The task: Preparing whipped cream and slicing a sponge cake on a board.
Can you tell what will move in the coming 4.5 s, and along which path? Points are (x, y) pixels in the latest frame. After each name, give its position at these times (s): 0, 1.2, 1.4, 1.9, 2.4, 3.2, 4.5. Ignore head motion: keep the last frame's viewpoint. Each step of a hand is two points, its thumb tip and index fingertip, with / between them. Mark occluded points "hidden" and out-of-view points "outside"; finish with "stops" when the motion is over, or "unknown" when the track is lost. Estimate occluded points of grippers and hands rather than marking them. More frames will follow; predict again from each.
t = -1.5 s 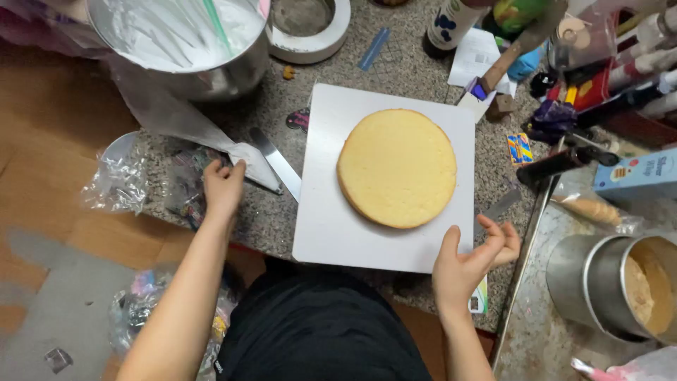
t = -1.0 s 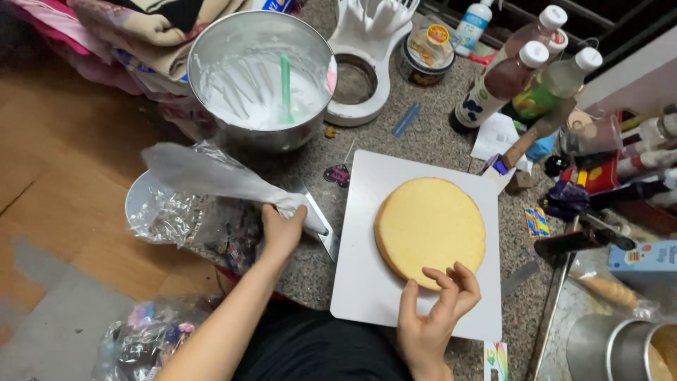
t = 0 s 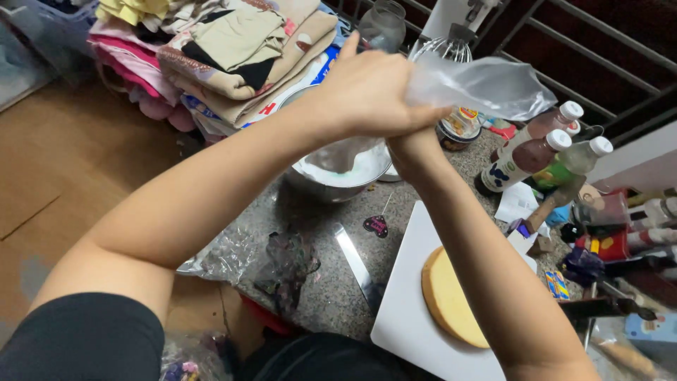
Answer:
translucent piping bag with white cream: (444, 87) (397, 150) (398, 148) (406, 156) (397, 72) (346, 51) (426, 96)
left hand: (442, 117)/(394, 103) (404, 143)/(407, 159) (409, 151)/(405, 172) (409, 155)/(411, 172) (408, 81)/(415, 97) (356, 35)/(336, 74) (341, 108)/(345, 90)
right hand: (376, 95)/(375, 75) (351, 135)/(333, 111) (348, 134)/(333, 110) (347, 135)/(333, 112) (335, 139)/(347, 95) (332, 124)/(336, 107) (404, 90)/(391, 124)

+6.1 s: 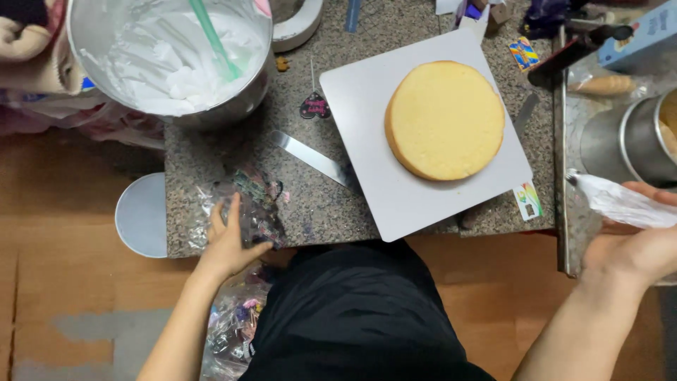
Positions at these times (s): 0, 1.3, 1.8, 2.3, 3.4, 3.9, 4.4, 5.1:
translucent piping bag with white cream: (640, 206) hidden (593, 149) outside outside outside outside hidden
crumpled clear plastic wrap: (214, 212) (156, 254) hidden hidden hidden hidden hidden hidden
blue and red whipping cream carton: (643, 44) (643, 44) (643, 44) (643, 44) (643, 44) (654, 8) outside outside
left hand: (262, 249)/(233, 191) (123, 236)/(110, 242) (118, 243)/(94, 244) (369, 162)/(355, 152) (441, 189)/(430, 172) unknown

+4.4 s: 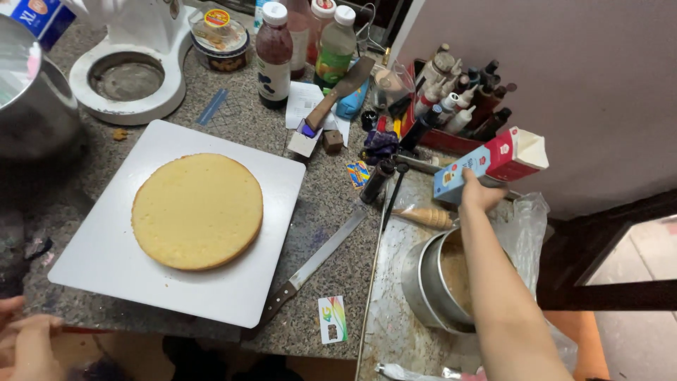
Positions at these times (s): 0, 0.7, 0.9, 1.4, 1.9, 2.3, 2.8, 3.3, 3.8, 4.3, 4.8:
blue and red whipping cream carton: (489, 167) (517, 230) (457, 229) (63, 192) (56, 184) (67, 188) (67, 190) (65, 192) (68, 192) stops
left hand: (19, 326)/(3, 321) (82, 269)/(77, 257) (52, 252)/(63, 242) outside outside outside outside outside outside outside outside
right hand: (466, 169)/(501, 178) (518, 199)/(521, 187) (453, 215)/(456, 196) outside outside outside outside outside outside outside outside/(0, 182)

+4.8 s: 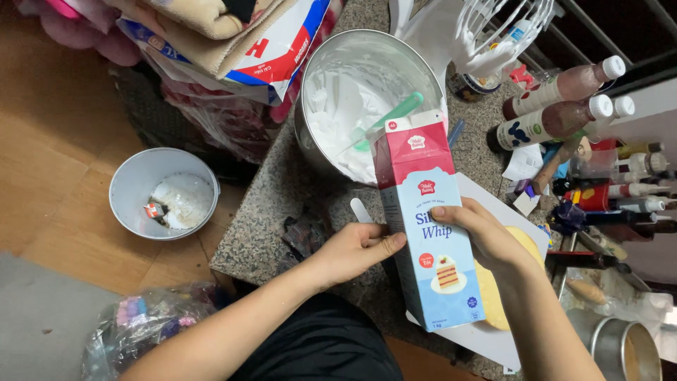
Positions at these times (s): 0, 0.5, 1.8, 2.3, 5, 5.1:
blue and red whipping cream carton: (426, 220) (418, 220) (409, 227) (413, 237) (630, 284) (635, 286)
left hand: (401, 239)/(405, 246) (391, 243)/(396, 223) (400, 245)/(383, 232) (403, 251)/(398, 243) unknown
right hand: (438, 212)/(424, 213) (428, 225)/(417, 211) (415, 230)/(417, 205) (422, 232)/(425, 210) (618, 281)/(637, 306) (622, 287)/(649, 320)

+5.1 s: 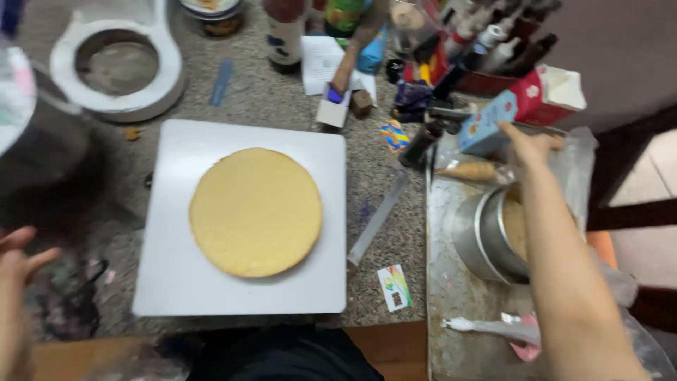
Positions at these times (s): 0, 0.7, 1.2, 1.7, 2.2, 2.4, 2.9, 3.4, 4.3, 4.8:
blue and red whipping cream carton: (518, 111) (243, 99) stops
mint green spatula: (110, 118) (110, 118) (104, 138) (76, 166) (106, 194) (124, 162) (178, 190) (92, 100) (80, 187) (62, 174)
steel mixing bowl of whipped cream: (37, 132) (37, 132) (24, 115) (45, 138) (53, 135) (51, 134) (47, 133) (45, 129) (49, 134) (52, 141)
left hand: (9, 253)/(16, 237) outside outside outside outside outside outside outside outside outside
right hand: (503, 122)/(563, 137) outside (14, 103)/(26, 106) outside outside (7, 190)/(34, 190) (81, 209)/(109, 209) outside outside outside

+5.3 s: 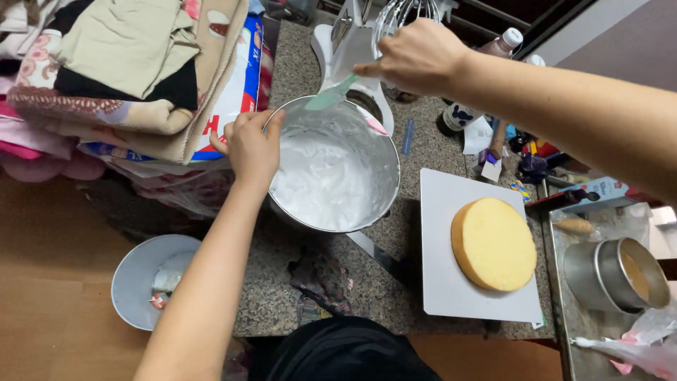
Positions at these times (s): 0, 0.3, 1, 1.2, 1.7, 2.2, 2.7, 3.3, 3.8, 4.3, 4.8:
mint green spatula: (341, 89) (360, 97) (364, 138) (382, 136) (316, 189) (345, 140) (338, 212) (325, 150) (328, 170) (333, 168) (338, 170)
left hand: (279, 115)/(272, 118) (277, 116)/(273, 116) (269, 111)/(266, 121) (262, 123)/(266, 129) (247, 168)/(257, 156) (266, 165)/(262, 149) (264, 167)/(259, 151) (268, 165)/(261, 150) stops
right hand: (381, 68)/(357, 65) (393, 81)/(391, 78) (410, 149)/(397, 130) (414, 189)/(407, 166) (357, 176)/(322, 190) (365, 138)/(366, 134) (362, 210)/(355, 205) (345, 157)/(345, 150) (353, 174)/(352, 169) (352, 172)/(352, 169) (355, 172)/(358, 170)

